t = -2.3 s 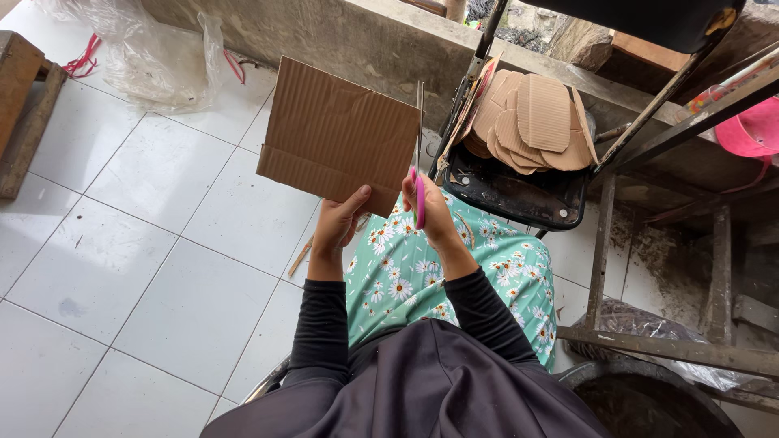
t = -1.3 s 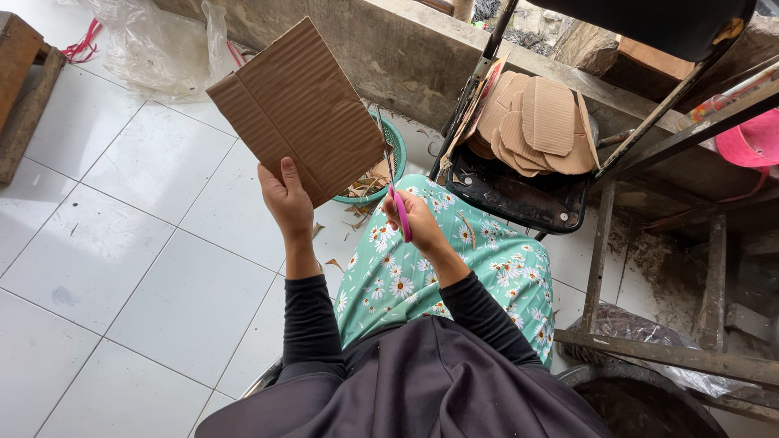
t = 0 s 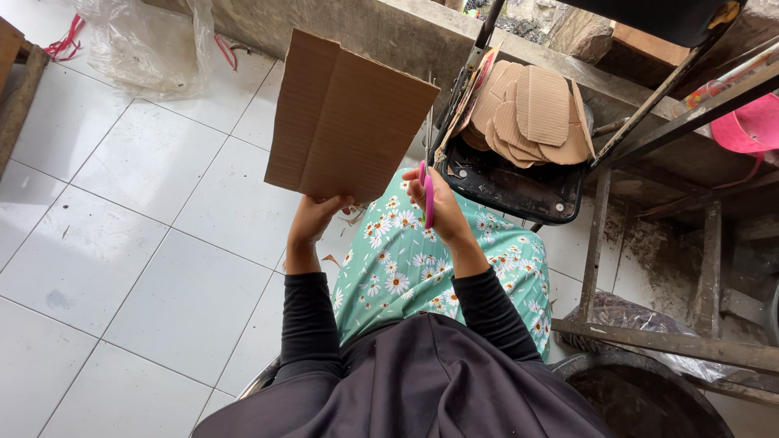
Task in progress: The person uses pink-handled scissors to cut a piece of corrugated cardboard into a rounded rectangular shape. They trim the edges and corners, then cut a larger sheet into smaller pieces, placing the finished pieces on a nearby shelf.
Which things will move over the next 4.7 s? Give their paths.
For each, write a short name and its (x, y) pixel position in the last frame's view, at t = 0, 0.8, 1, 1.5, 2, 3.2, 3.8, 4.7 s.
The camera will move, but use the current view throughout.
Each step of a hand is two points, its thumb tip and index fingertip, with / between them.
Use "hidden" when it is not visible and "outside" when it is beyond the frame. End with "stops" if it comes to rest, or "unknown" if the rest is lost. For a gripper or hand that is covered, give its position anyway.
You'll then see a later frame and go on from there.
brown corrugated cardboard sheet: (346, 119) (361, 111) (349, 114) (355, 110) (343, 100) (280, 126) (339, 133) (338, 128)
pink-handled scissors: (427, 168) (428, 172) (421, 172) (435, 174) (434, 168) (387, 184) (439, 168) (417, 181)
left hand: (348, 198)/(349, 189) (384, 238)/(398, 188) (383, 183)/(392, 165) (384, 181)/(396, 174) (357, 176)/(364, 166) (350, 172)/(345, 161) (355, 205)/(354, 185) (363, 199)/(362, 180)
right hand: (415, 181)/(405, 180) (417, 176)/(405, 188) (408, 183)/(398, 189) (428, 177)/(407, 188) (423, 177)/(409, 188) (378, 197)/(375, 210) (419, 169)/(412, 174) (410, 189)/(398, 200)

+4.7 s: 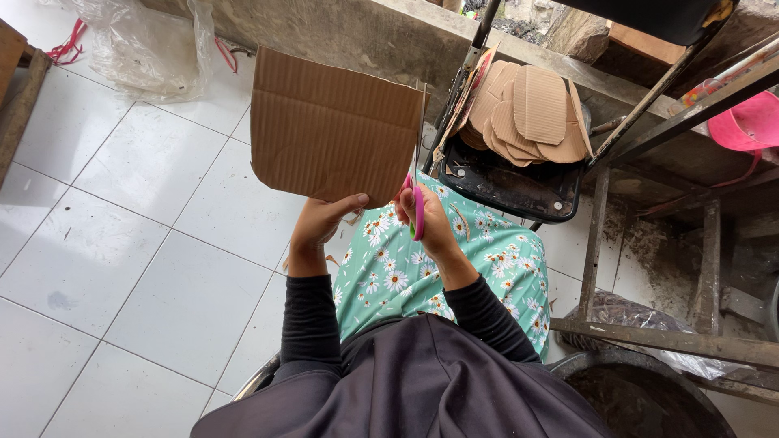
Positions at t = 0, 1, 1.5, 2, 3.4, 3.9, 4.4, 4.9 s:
brown corrugated cardboard sheet: (336, 129) (303, 114) (294, 110) (285, 109) (314, 132) (326, 142) (344, 154) (362, 160)
pink-handled scissors: (415, 181) (400, 184) (389, 193) (383, 193) (393, 197) (398, 191) (409, 191) (424, 184)
left hand: (361, 199)/(360, 181) (302, 160)/(293, 139) (256, 131)/(245, 122) (232, 130)/(216, 113) (260, 133)/(246, 109) (275, 139)/(261, 115) (295, 143)/(280, 120) (317, 146)/(299, 120)
right hand: (407, 189)/(396, 200) (392, 200)/(391, 216) (378, 208)/(383, 218) (373, 209)/(378, 221) (380, 214)/(378, 221) (389, 203)/(387, 219) (400, 200)/(406, 219) (413, 190)/(419, 209)

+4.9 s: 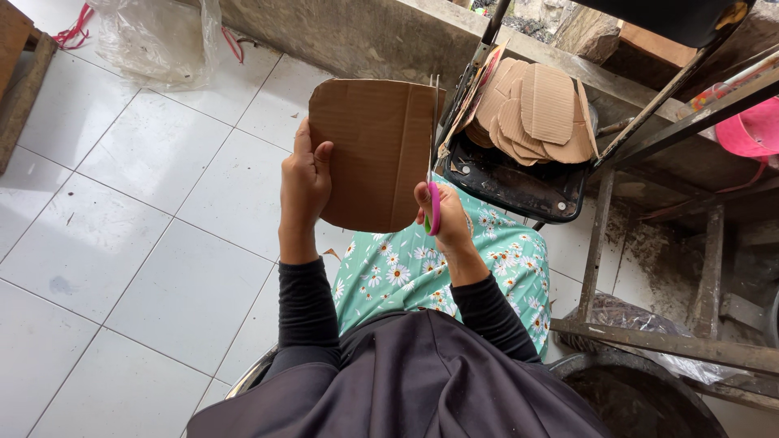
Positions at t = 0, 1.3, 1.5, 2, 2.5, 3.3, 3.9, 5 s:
brown corrugated cardboard sheet: (371, 153) (362, 143) (355, 140) (357, 139) (340, 149) (329, 156) (333, 159) (322, 124)
pink-handled scissors: (432, 180) (448, 158) (437, 167) (436, 168) (427, 173) (410, 185) (410, 186) (416, 179)
left hand: (327, 138)/(311, 111) (324, 106)/(321, 84) (310, 108)/(309, 89) (309, 107)/(307, 86) (297, 106)/(297, 92) (306, 93)/(304, 118) (324, 98)/(318, 122) (259, 118)/(269, 126)
right hand: (421, 186)/(426, 205) (436, 170)/(429, 172) (418, 186)/(422, 179) (429, 181)/(425, 186) (417, 195)/(423, 198) (391, 214)/(421, 208) (391, 212)/(414, 210) (398, 196)/(393, 186)

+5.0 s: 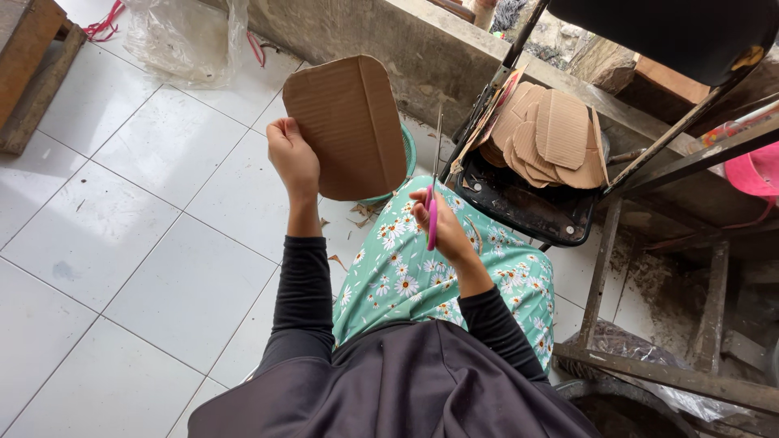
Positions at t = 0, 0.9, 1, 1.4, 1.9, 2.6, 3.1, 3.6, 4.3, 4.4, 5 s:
brown corrugated cardboard sheet: (346, 128) (428, 141) (397, 128) (324, 116) (330, 122) (352, 94) (368, 95) (394, 106) (441, 124) (441, 124) (414, 133)
pink-handled scissors: (433, 189) (478, 183) (463, 181) (402, 203) (411, 199) (432, 197) (436, 195) (445, 193) (481, 194) (478, 194) (465, 184)
left hand: (286, 117)/(294, 125) (417, 186)/(419, 173) (396, 174)/(396, 164) (363, 165)/(353, 151) (382, 167)/(369, 154) (390, 165)/(387, 148) (390, 173)/(392, 153) (403, 181)/(404, 160) (424, 201)/(427, 184) (424, 200)/(428, 184) (400, 202)/(403, 187)
right hand: (415, 204)/(410, 193) (444, 183)/(456, 192) (447, 186)/(438, 190) (392, 214)/(386, 217) (404, 211)/(398, 224) (426, 207)/(416, 219) (423, 209)/(417, 218) (433, 200)/(422, 216) (469, 197)/(454, 201) (467, 196)/(454, 206) (455, 187)/(449, 208)

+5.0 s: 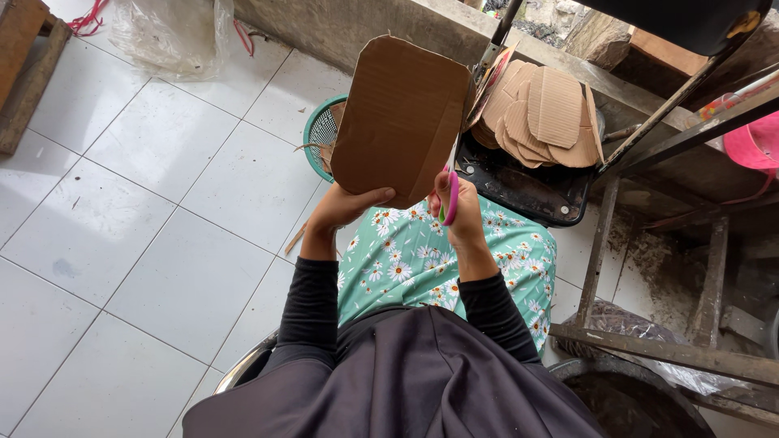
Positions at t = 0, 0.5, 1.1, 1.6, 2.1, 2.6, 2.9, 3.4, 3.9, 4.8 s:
brown corrugated cardboard sheet: (400, 120) (399, 130) (368, 146) (277, 108) (294, 102) (296, 98) (304, 96) (329, 94) (348, 97) (371, 113)
pink-handled scissors: (454, 170) (456, 168) (450, 169) (390, 128) (379, 192) (385, 187) (392, 188) (403, 186) (410, 182) (426, 166)
left hand: (389, 192)/(392, 176) (384, 199)/(385, 184) (342, 206)/(345, 188) (300, 164)/(297, 150) (344, 152)/(332, 138) (350, 153)/(338, 137) (355, 155)/(344, 137) (368, 158)/(363, 139) (373, 165)/(374, 148) (385, 176)/(387, 161)
right hand: (444, 174)/(440, 195) (445, 169)/(445, 191) (437, 187)/(437, 193) (383, 140)/(379, 156) (365, 207)/(362, 206) (373, 201)/(369, 201) (380, 199)/(379, 208) (391, 193)/(386, 201) (399, 189)/(392, 201) (416, 170)/(412, 188)

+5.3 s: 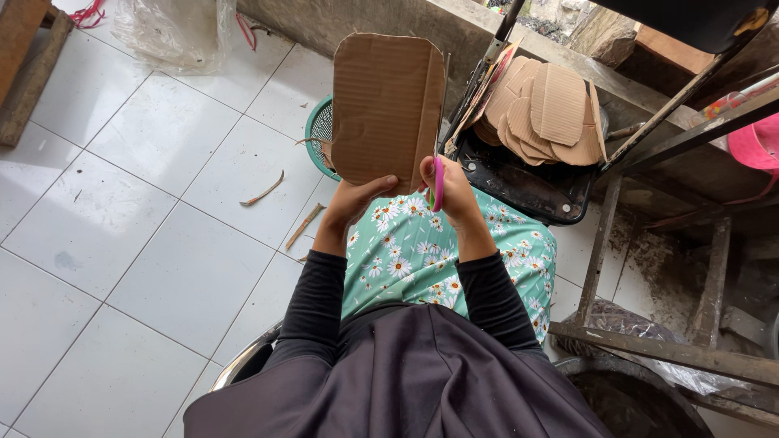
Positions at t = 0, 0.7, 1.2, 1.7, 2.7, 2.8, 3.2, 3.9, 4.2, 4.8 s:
brown corrugated cardboard sheet: (387, 112) (380, 112) (357, 110) (325, 105) (329, 95) (326, 93) (345, 92) (369, 91) (392, 98) (400, 106)
pink-handled scissors: (438, 157) (437, 140) (414, 109) (420, 116) (403, 180) (404, 178) (410, 175) (426, 170) (441, 167) (444, 161)
left hand: (391, 177)/(394, 164) (383, 179)/(386, 165) (366, 172)/(367, 157) (338, 156)/(333, 145) (365, 150)/(352, 136) (365, 150)/(352, 135) (375, 153)/(369, 137) (391, 159)/(387, 141) (405, 166)/(402, 150) (407, 173)/(407, 156)
right hand: (427, 161)/(422, 177) (428, 147)/(428, 168) (402, 117)/(408, 135) (412, 125)/(406, 144) (390, 188)/(389, 197) (392, 186)/(395, 202) (399, 181)/(397, 199) (417, 173)/(410, 192) (433, 168)/(421, 189) (435, 160)/(434, 179)

